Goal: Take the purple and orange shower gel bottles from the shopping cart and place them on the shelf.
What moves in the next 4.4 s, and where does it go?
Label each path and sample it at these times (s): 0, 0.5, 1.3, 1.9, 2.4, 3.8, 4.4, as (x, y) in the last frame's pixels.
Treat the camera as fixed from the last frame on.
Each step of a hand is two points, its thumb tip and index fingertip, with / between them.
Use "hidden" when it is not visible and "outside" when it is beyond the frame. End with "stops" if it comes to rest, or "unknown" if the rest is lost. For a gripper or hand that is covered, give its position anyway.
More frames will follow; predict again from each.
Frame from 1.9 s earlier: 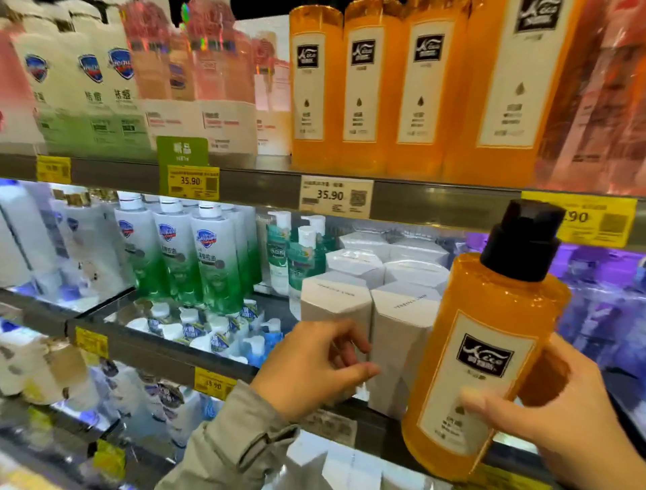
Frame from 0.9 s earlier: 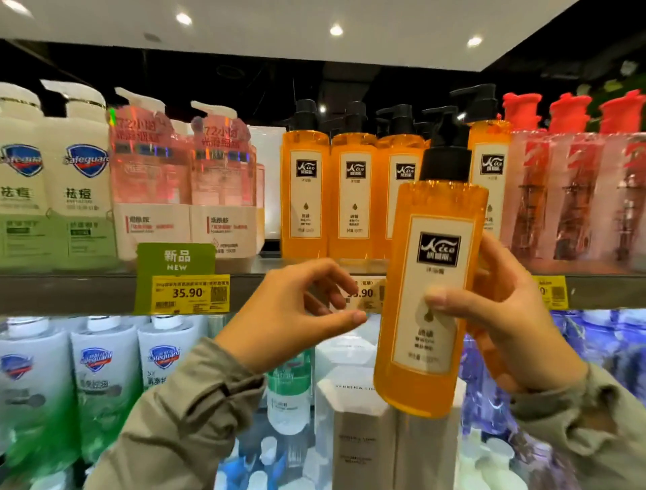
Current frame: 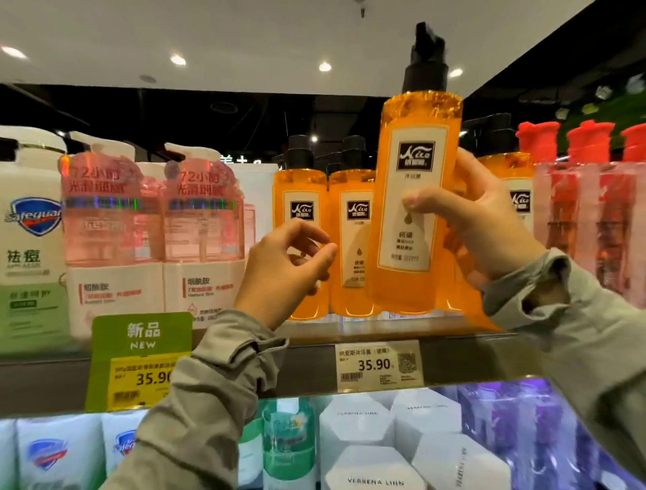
orange shower gel bottle with black pump: (414, 197) (389, 237) (388, 240) (414, 237) (433, 236) (441, 237) (463, 228)
left hand: (337, 245)/(332, 239) (341, 252)/(336, 251) (348, 267)/(350, 273) (352, 274)/(351, 277) (361, 280)/(365, 275) (373, 296)/(368, 291) (378, 276)/(359, 261)
right hand: (406, 200)/(416, 146) (377, 238)/(396, 185) (348, 260)/(407, 200) (379, 254)/(443, 193) (402, 251)/(469, 197) (407, 254)/(477, 207) (384, 298)/(419, 230)

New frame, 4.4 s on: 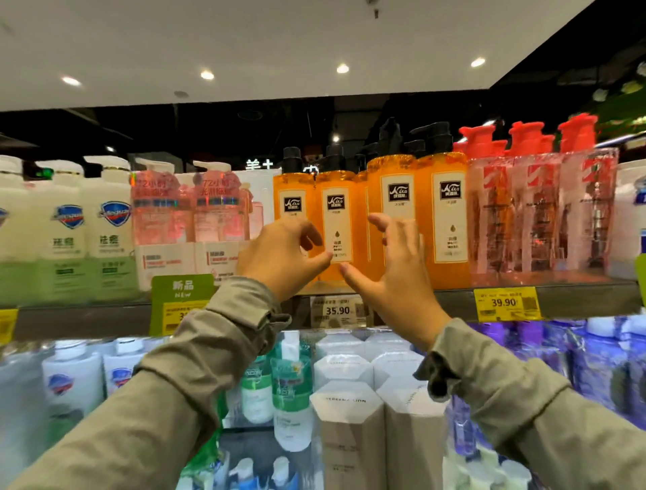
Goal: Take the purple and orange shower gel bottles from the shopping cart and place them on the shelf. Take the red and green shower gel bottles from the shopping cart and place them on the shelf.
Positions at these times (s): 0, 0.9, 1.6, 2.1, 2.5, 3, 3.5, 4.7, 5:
left hand: (335, 246)/(324, 236) outside unknown
right hand: (337, 260)/(364, 213) outside/(163, 451) unknown

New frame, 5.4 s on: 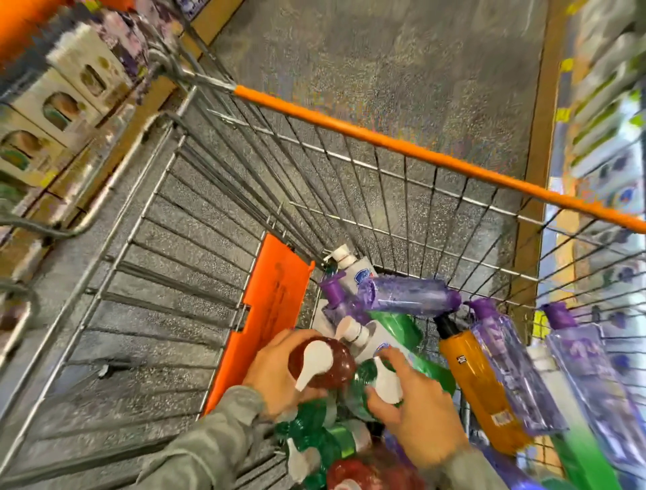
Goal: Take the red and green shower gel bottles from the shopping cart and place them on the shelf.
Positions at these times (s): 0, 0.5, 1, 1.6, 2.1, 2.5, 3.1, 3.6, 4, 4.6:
red rose shower gel bottle with white pump: (321, 365) (345, 341) (428, 337) hidden hidden hidden hidden hidden hidden hidden
green and white shower gel bottle with white pump: (370, 389) (458, 355) outside hidden hidden hidden hidden hidden hidden hidden
left hand: (332, 399)/(326, 337) (359, 366)/(337, 291) (485, 363)/(419, 218) unknown
right hand: (359, 386)/(368, 349) (488, 356)/(487, 315) unknown

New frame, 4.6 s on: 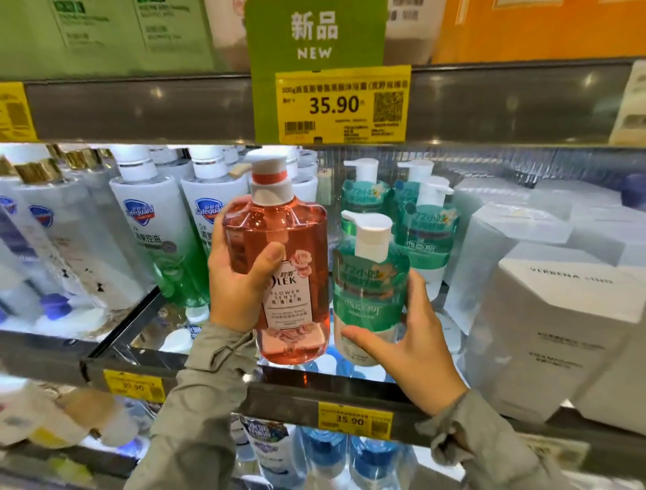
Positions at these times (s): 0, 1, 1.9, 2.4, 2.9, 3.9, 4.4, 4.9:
green and white shower gel bottle with white pump: (369, 298) (367, 282) (364, 254) (364, 248) (364, 245) (364, 245) (364, 245) hidden
right hand: (337, 326)/(381, 261) (347, 341)/(359, 347) (357, 295)/(357, 302) (358, 286)/(356, 292) (355, 300)/(356, 288) (540, 469)/(554, 420) unknown

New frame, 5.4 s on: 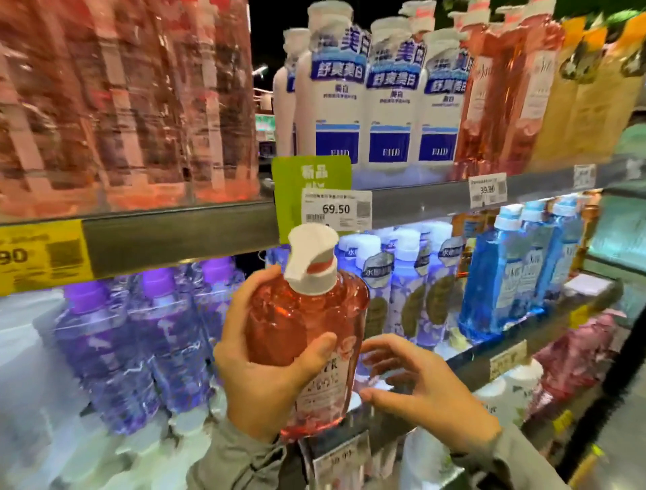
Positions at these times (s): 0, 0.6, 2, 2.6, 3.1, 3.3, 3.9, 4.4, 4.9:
red rose shower gel bottle with white pump: (308, 346) (495, 294) (644, 232) (582, 114) (535, 72) (520, 89) (498, 97) (514, 94) (518, 92)
left hand: (331, 340)/(280, 269) (492, 292)/(435, 247) (638, 190)/(587, 169) (642, 23)/(573, 34) outside (556, 19)/(520, 15) (541, 19)/(490, 2) (546, 54)/outside (544, 56)/(515, 4)
right hand: (358, 394)/(357, 357) (467, 364)/(448, 329) (605, 252)/(587, 232) (612, 155)/(583, 144) (576, 142)/(550, 133) (569, 146)/(544, 136) (560, 144)/(536, 126) (571, 134)/(555, 125) (581, 123)/(547, 127)

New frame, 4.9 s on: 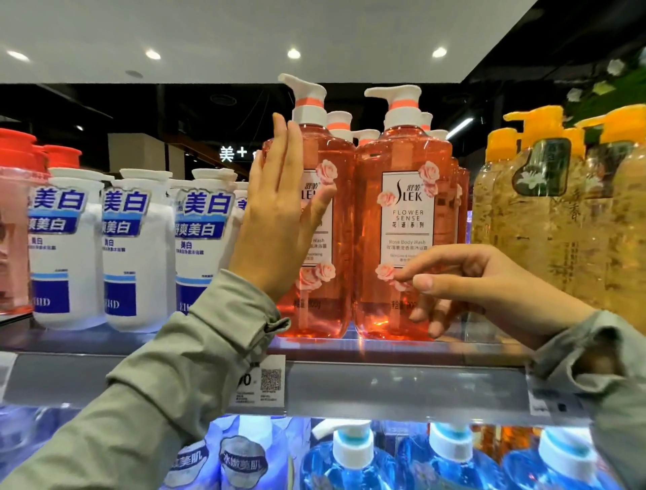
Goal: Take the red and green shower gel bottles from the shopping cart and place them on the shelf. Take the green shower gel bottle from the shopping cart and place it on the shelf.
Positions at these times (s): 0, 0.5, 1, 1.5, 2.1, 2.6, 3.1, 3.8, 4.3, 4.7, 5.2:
left hand: (337, 181)/(291, 126) (315, 188)/(319, 144) (356, 262)/(350, 233) outside/(247, 410) unknown
right hand: (411, 289)/(392, 282) (405, 289)/(386, 283) (389, 311)/(386, 291) outside/(265, 450) unknown

